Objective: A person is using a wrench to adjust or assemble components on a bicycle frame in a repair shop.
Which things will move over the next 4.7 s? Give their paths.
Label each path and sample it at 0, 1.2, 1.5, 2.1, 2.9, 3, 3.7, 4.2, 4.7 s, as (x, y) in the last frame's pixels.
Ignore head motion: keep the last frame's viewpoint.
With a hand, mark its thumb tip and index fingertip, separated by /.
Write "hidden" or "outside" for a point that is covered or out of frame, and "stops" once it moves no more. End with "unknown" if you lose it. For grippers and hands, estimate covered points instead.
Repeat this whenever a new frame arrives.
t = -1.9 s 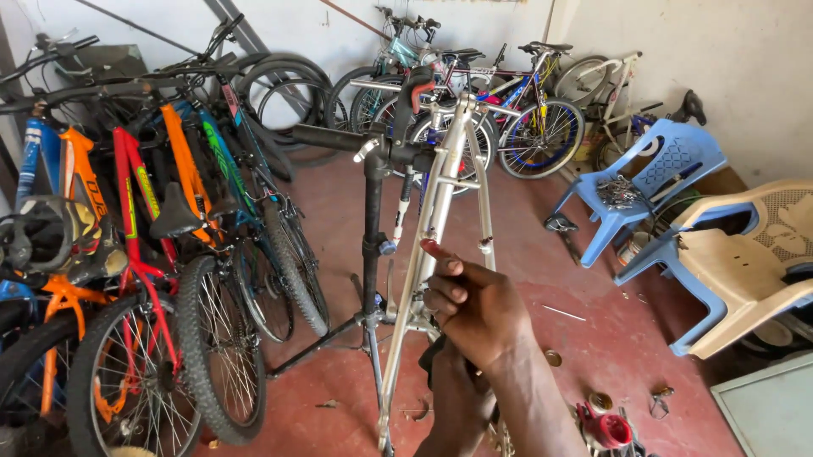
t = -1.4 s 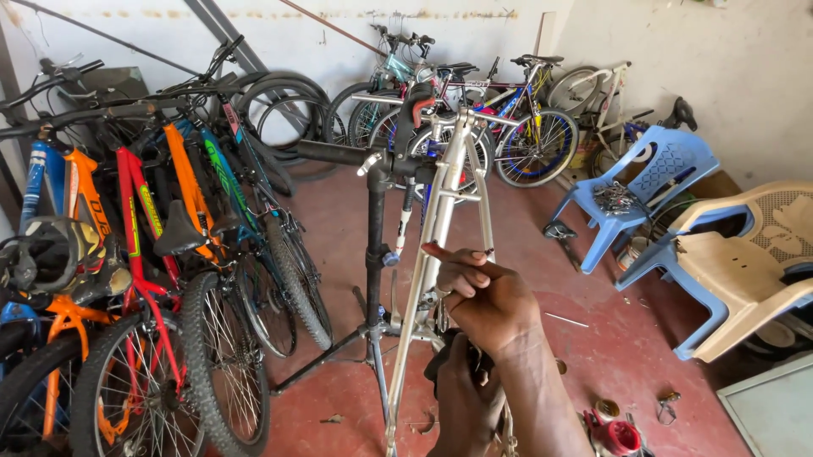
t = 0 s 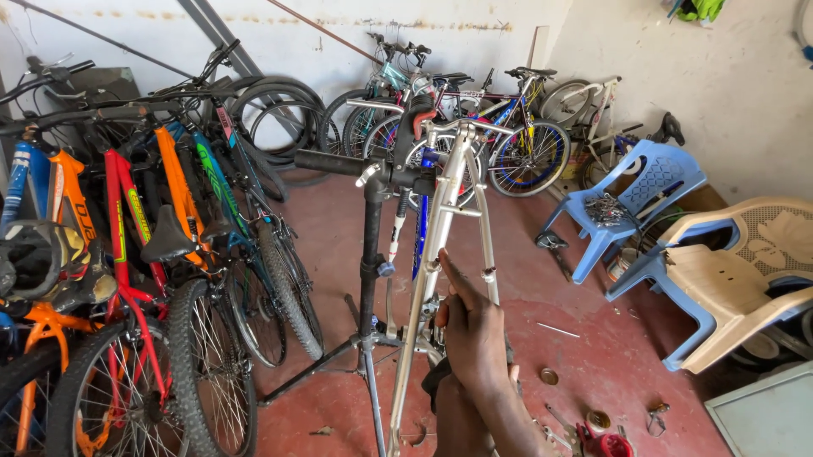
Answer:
black rag: (436, 378) (439, 376) (437, 374) (437, 377) (442, 367) (439, 372) (440, 372) (499, 353) (443, 367)
left hand: (510, 378)/(494, 377) (512, 385)/(490, 361) (503, 388)/(486, 353) (509, 378)/(497, 364) (510, 381)/(495, 363) (508, 382)/(493, 364) (504, 384)/(488, 365) stops
right hand: (459, 301)/(444, 255) (461, 275)/(440, 255) (453, 290)/(443, 257) (446, 300)/(445, 255) (465, 300)/(435, 268) (462, 302)/(432, 275) (473, 283)/(432, 265) (443, 296)/(402, 272) (502, 303)/(472, 279)

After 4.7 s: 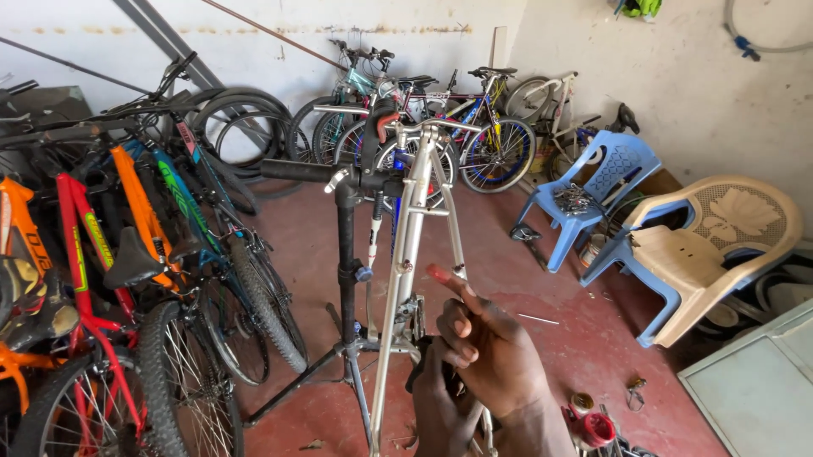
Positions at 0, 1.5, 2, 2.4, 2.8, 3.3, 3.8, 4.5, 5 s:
black rag: (422, 364) (446, 342) (466, 340) (544, 323) hidden hidden hidden hidden hidden
thin Allen wrench: hidden hidden hidden hidden hidden (622, 238) (593, 217) (564, 223) (558, 217)
left hand: (482, 382)/(463, 355) (480, 380)/(455, 330) (489, 383)/(464, 331) (467, 411)/(471, 409) (518, 370)/(526, 375) (617, 225)/(623, 226) (591, 210)/(595, 212) (563, 217)/(567, 220) (556, 210)/(561, 214)
right hand: (471, 297)/(441, 276) (472, 338)/(501, 310) (492, 339)/(510, 359) (543, 326)/(545, 320) (643, 262)/(639, 280) (655, 222)/(639, 227) (612, 230)/(599, 234) (568, 225)/(566, 228) (568, 217)/(565, 219)

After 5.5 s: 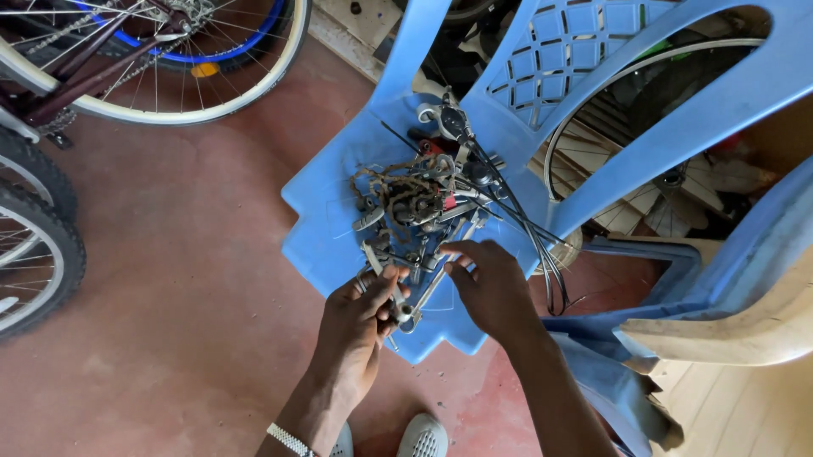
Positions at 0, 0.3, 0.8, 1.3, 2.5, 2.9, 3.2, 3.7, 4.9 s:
silver brake arm: (387, 286) (379, 272) (338, 269) hidden hidden hidden hidden hidden hidden
thin Allen wrench: (390, 340) (391, 332) (367, 347) hidden hidden hidden hidden hidden hidden
left hand: (391, 275)/(404, 277) (376, 263)/(395, 262) (355, 265)/(372, 254) unknown
right hand: (450, 268)/(441, 251) (443, 268)/(437, 237) (479, 255)/(470, 249) unknown

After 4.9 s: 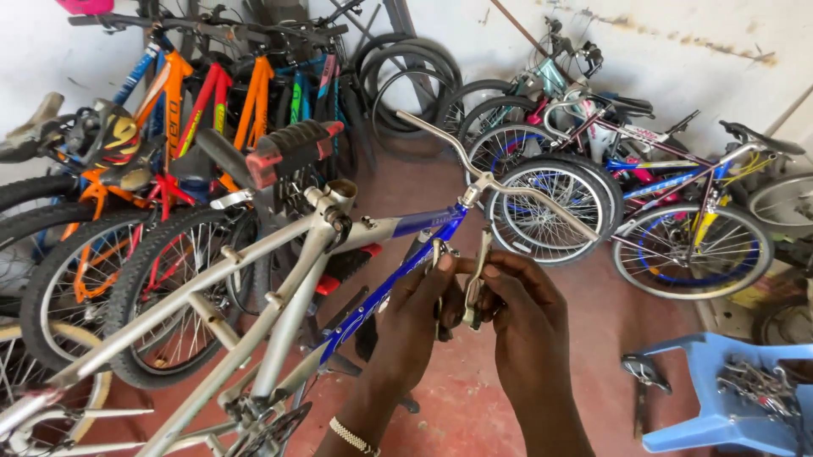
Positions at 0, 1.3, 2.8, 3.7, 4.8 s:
silver brake arm: (438, 267) outside outside outside outside
silver brake arm: (478, 279) outside outside outside outside
left hand: (442, 260)/(477, 272) outside unknown
right hand: (497, 277)/(487, 258) outside outside outside outside

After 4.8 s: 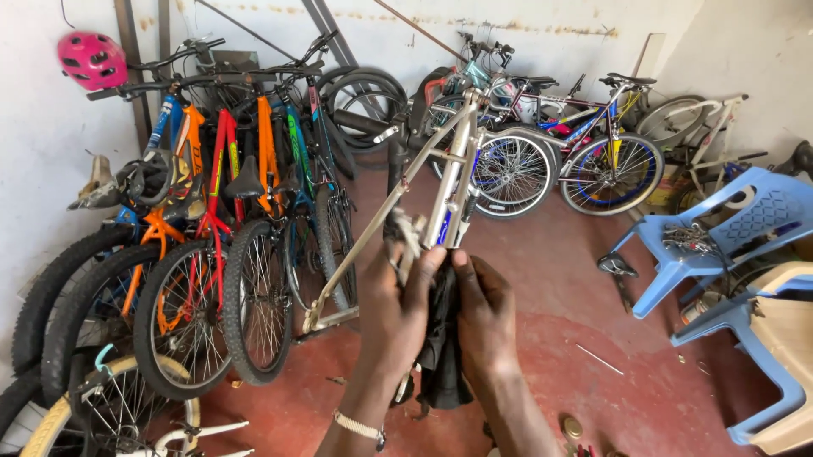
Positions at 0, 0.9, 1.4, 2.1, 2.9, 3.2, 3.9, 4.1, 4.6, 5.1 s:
black rag: (442, 340) (427, 330) (427, 328) (417, 332) (427, 314) (418, 315) (440, 320) (449, 311) (423, 305) (421, 300)
silver brake arm: (406, 244) (371, 247) (367, 247) (368, 251) (359, 260) (362, 258) (365, 265) (375, 253) (389, 250) (379, 246)
silver brake arm: (429, 260) (423, 258) (421, 255) (424, 259) (376, 289) (379, 288) (383, 276) (389, 274) (404, 212) (402, 255)
left hand: (441, 252)/(435, 260) (414, 243)/(410, 243) (411, 245)/(409, 243) (406, 257)/(402, 253) (367, 250)/(375, 275) (367, 248)/(379, 265) (370, 249)/(379, 253) (381, 244)/(391, 252) (395, 234)/(408, 256) (397, 245)/(398, 240)
right hand: (461, 261)/(438, 266) (455, 273)/(435, 274) (439, 292)/(437, 256) (428, 279)/(416, 287) (485, 263)/(487, 276) (457, 261)/(461, 252) (514, 310)/(509, 310) (562, 285)/(553, 282) (440, 270)/(437, 254) (433, 284)/(437, 270)

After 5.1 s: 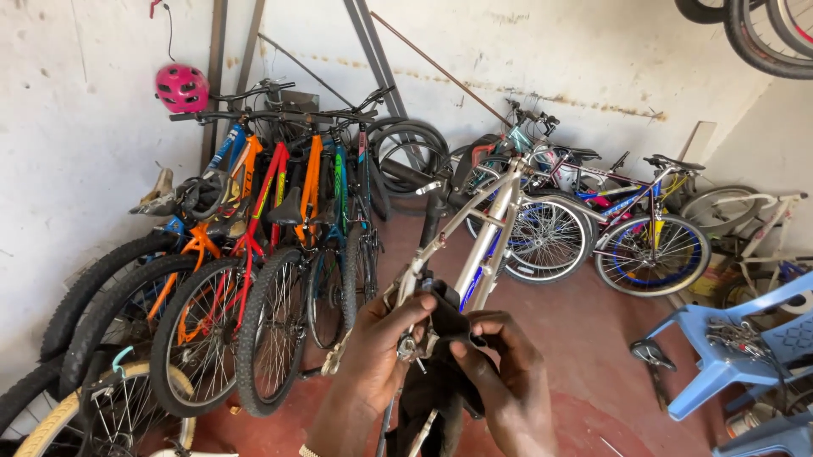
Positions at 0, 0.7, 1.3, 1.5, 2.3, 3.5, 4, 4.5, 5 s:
black rag: (442, 368) (441, 350) (434, 435) (441, 427) (448, 377) (458, 387) (454, 375) stops
silver brake arm: (406, 305) (399, 271) hidden hidden (404, 294) (418, 301) (410, 288) (420, 284) (415, 279)
silver brake arm: (428, 317) hidden hidden hidden hidden (429, 358) (427, 355) stops
thin Allen wrench: (420, 366) hidden hidden hidden hidden hidden hidden (524, 333) (500, 299)
left hand: (424, 307)/(425, 302) (415, 281)/(425, 289) (445, 288)/(447, 283) (460, 291)/(455, 287) (423, 300)/(424, 316) (457, 312)/(445, 314) (451, 294)/(442, 297) (451, 294)/(447, 299) (443, 292)/(443, 292)
right hand: (456, 353)/(462, 339) (467, 304)/(467, 285) (419, 303)/(423, 306) (421, 279)/(431, 287) (511, 297)/(495, 310) (505, 318)/(499, 323) (467, 318)/(473, 311) (552, 279)/(520, 261) (546, 287)/(528, 281)

